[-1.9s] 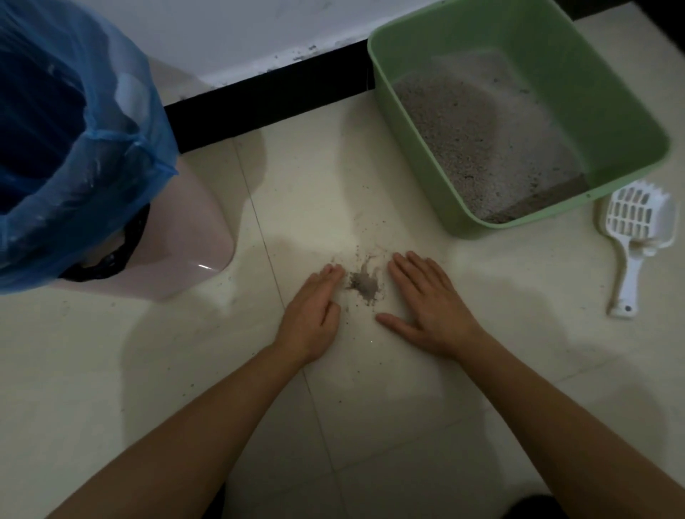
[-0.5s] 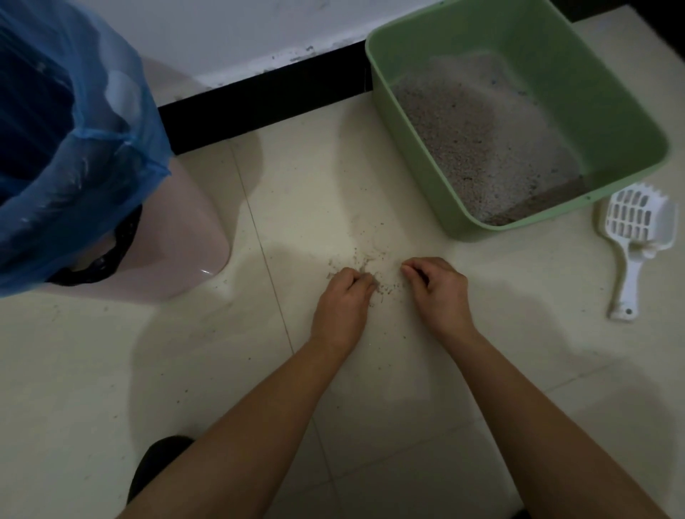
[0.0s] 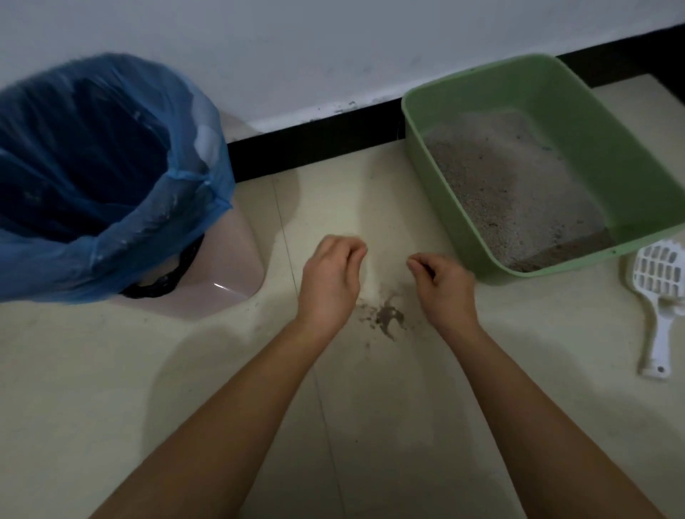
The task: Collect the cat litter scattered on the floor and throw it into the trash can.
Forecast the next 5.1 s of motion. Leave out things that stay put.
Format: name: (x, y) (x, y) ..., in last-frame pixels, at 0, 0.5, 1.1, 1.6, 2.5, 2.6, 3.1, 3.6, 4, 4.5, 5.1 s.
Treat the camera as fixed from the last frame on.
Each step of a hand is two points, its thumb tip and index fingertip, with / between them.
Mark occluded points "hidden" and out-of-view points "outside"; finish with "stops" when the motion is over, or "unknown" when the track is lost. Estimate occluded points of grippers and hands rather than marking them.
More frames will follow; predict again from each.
small pile of grey cat litter: (386, 316) (386, 316) (386, 316) (386, 316) (372, 327) (376, 329) (377, 335) (369, 333) (384, 335) (390, 332) (380, 332)
left hand: (358, 250)/(359, 251) (1, 80)/(17, 80) (59, 165)/(86, 144) (300, 111)/(296, 66) (354, 329)/(346, 287) (366, 336)/(362, 295) (321, 319)/(315, 282) (317, 318)/(311, 293) (373, 344)/(359, 323) (383, 328)/(378, 327) (308, 167)/(308, 175)
right hand: (410, 263)/(409, 263) (107, 56)/(110, 61) (136, 95)/(123, 85) (398, 247)/(399, 253) (387, 354)/(415, 286) (411, 354)/(441, 288) (369, 364)/(387, 304) (370, 338)/(373, 334) (421, 320)/(420, 320) (433, 317)/(433, 317) (354, 192)/(352, 198)

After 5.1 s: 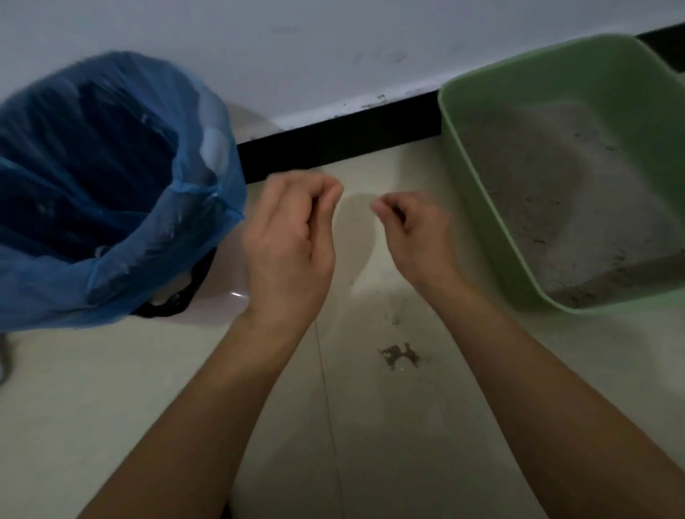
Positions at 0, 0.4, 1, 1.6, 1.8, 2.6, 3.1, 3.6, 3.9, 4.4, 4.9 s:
small pile of grey cat litter: (399, 354) (399, 354) (399, 354) (399, 354) (399, 354) (389, 359) (384, 351) (400, 355) (403, 348) (400, 354) (400, 354)
left hand: (320, 184)/(321, 192) (10, 87)/(29, 101) (22, 195)/(22, 171) (326, 380)/(327, 335) (353, 407)/(347, 359) (357, 399)/(355, 349) (350, 391)/(351, 359) (407, 366)/(394, 353) (405, 354)/(402, 352) (318, 289)/(321, 298) (7, 234)/outside
right hand: (376, 203)/(375, 208) (90, 49)/(123, 73) (134, 161)/(131, 167) (430, 365)/(440, 318) (440, 392)/(481, 344) (382, 385)/(391, 338) (395, 364)/(390, 357) (465, 341)/(462, 340) (463, 340)/(460, 338) (422, 241)/(417, 246) (119, 166)/(143, 173)

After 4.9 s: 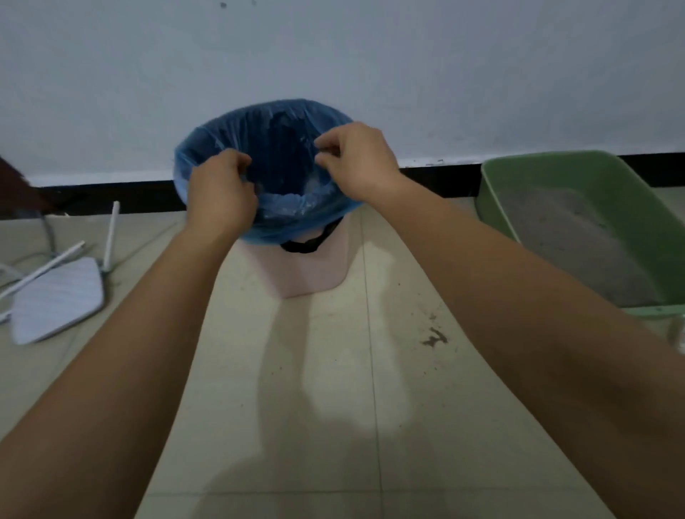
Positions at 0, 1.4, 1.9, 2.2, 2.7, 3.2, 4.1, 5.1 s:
left hand: (249, 175)/(244, 158) (389, 353)/(396, 321) (390, 350)/(398, 325) (391, 348)/(397, 327) (389, 349)/(397, 325) (427, 347)/(416, 341) (413, 312)/(408, 316) (252, 176)/(268, 150)
right hand: (321, 152)/(324, 161) (450, 358)/(466, 323) (434, 335)/(445, 297) (434, 358)/(426, 320) (428, 342)/(427, 340) (486, 331)/(485, 332) (477, 294)/(475, 299) (332, 158)/(320, 145)

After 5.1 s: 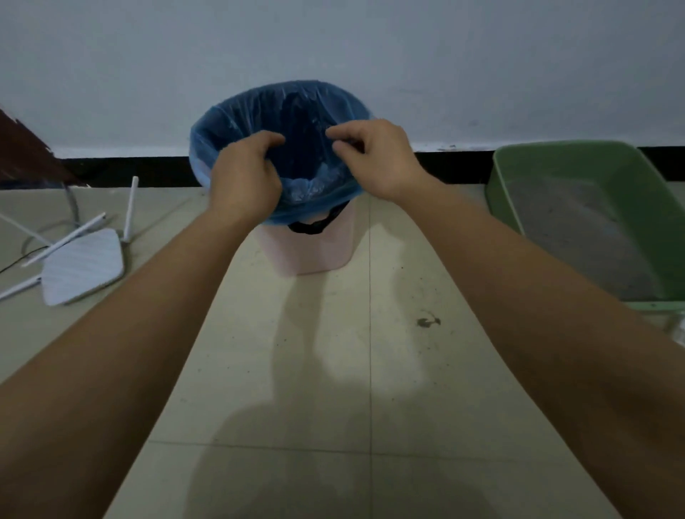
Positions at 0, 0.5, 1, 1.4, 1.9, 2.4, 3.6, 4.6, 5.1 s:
left hand: (262, 159)/(278, 133) (372, 292)/(387, 260) (361, 361)/(377, 326) (362, 356)/(378, 326) (362, 351)/(379, 328) (418, 331)/(412, 320) (338, 155)/(335, 163) (348, 217)/(351, 208) (363, 354)/(373, 321)
right hand: (340, 144)/(329, 130) (437, 280)/(433, 271) (436, 342)/(448, 324) (422, 335)/(432, 323) (420, 325)/(421, 325) (480, 325)/(479, 327) (432, 129)/(424, 136) (428, 236)/(430, 219) (432, 345)/(448, 320)

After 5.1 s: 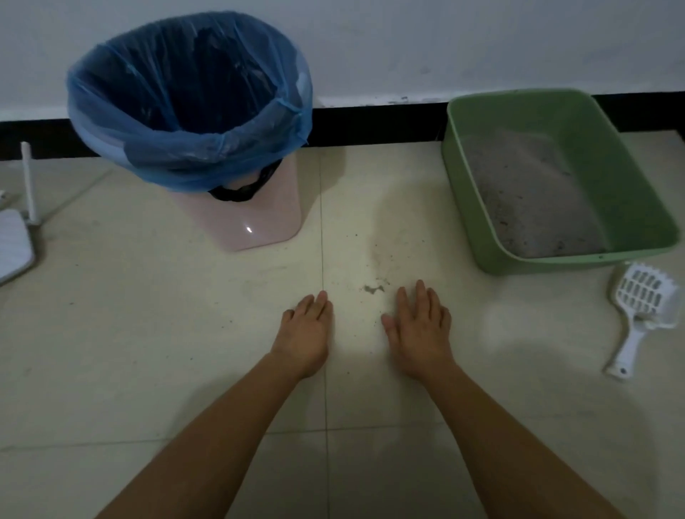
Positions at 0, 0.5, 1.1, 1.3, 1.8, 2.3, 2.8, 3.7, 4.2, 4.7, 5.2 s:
small pile of grey cat litter: (374, 289) (370, 288) (367, 288) (370, 289) (375, 287) (371, 289) (371, 289) (371, 289) (371, 289) (355, 296) (351, 296)
left hand: (315, 330)/(326, 294) (313, 319)/(327, 304) (321, 308)/(327, 305) (344, 303)/(342, 293) (374, 291)/(371, 289) (340, 292)/(341, 286) (184, 55)/(197, 65) (186, 110)/(195, 71) (329, 313)/(330, 285) (322, 321)/(328, 295) (308, 317)/(309, 304)
right hand: (387, 314)/(403, 287) (378, 301)/(381, 281) (368, 293)/(371, 292) (400, 286)/(399, 287) (413, 289)/(412, 290) (423, 264)/(421, 266) (307, 72)/(302, 78) (322, 118)/(323, 81) (403, 290)/(410, 265) (370, 309)/(368, 282) (359, 294)/(359, 291)

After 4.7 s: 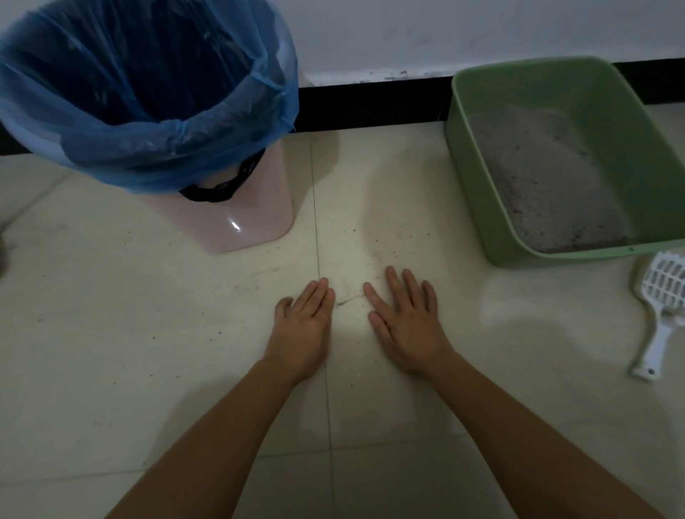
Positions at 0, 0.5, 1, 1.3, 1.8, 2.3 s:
small pile of grey cat litter: (355, 299) (351, 299) (363, 295) (372, 291) (347, 302) (347, 302)
left hand: (321, 328)/(326, 298) (305, 325)/(305, 309) (356, 304)/(347, 294) (367, 290)/(364, 290) (238, 100)/(251, 107) (14, 58)/(53, 49)
right hand: (373, 313)/(370, 283) (360, 297)/(360, 293) (407, 294)/(409, 297) (424, 279)/(424, 283) (374, 84)/(365, 91) outside/(220, 26)

